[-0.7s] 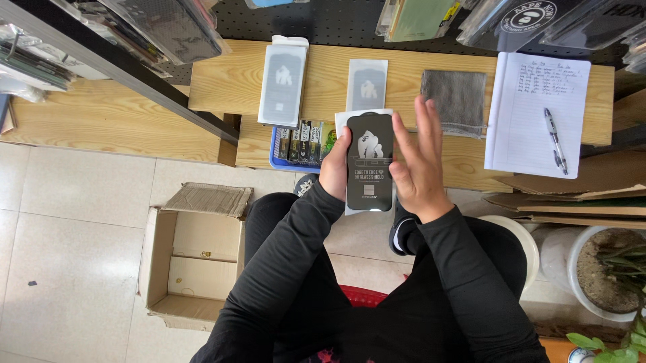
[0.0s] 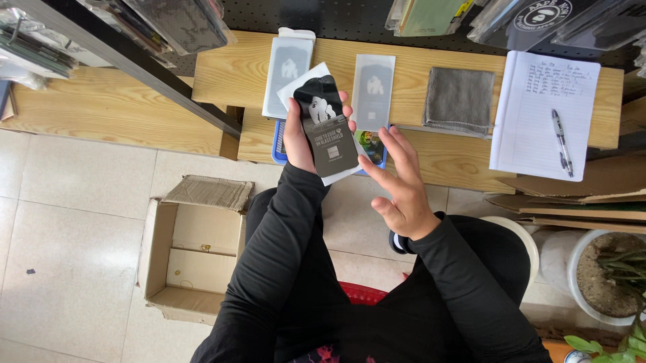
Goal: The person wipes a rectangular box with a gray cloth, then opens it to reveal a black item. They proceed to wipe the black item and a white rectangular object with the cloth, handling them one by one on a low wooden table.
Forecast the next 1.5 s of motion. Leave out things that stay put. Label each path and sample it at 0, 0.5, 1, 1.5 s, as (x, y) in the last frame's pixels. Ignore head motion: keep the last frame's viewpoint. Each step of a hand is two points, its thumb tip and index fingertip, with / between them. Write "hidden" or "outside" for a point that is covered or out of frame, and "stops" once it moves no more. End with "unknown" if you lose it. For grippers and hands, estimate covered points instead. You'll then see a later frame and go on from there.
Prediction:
black screen protector with white sleeve: (325, 126) (334, 123) (326, 126) (343, 138)
left hand: (294, 100)/(343, 94) (297, 99)/(350, 90) (278, 99)/(336, 88) (318, 112)/(354, 107)
right hand: (373, 205)/(357, 158) (356, 212)/(341, 171) (368, 210)/(355, 166) (365, 232)/(346, 194)

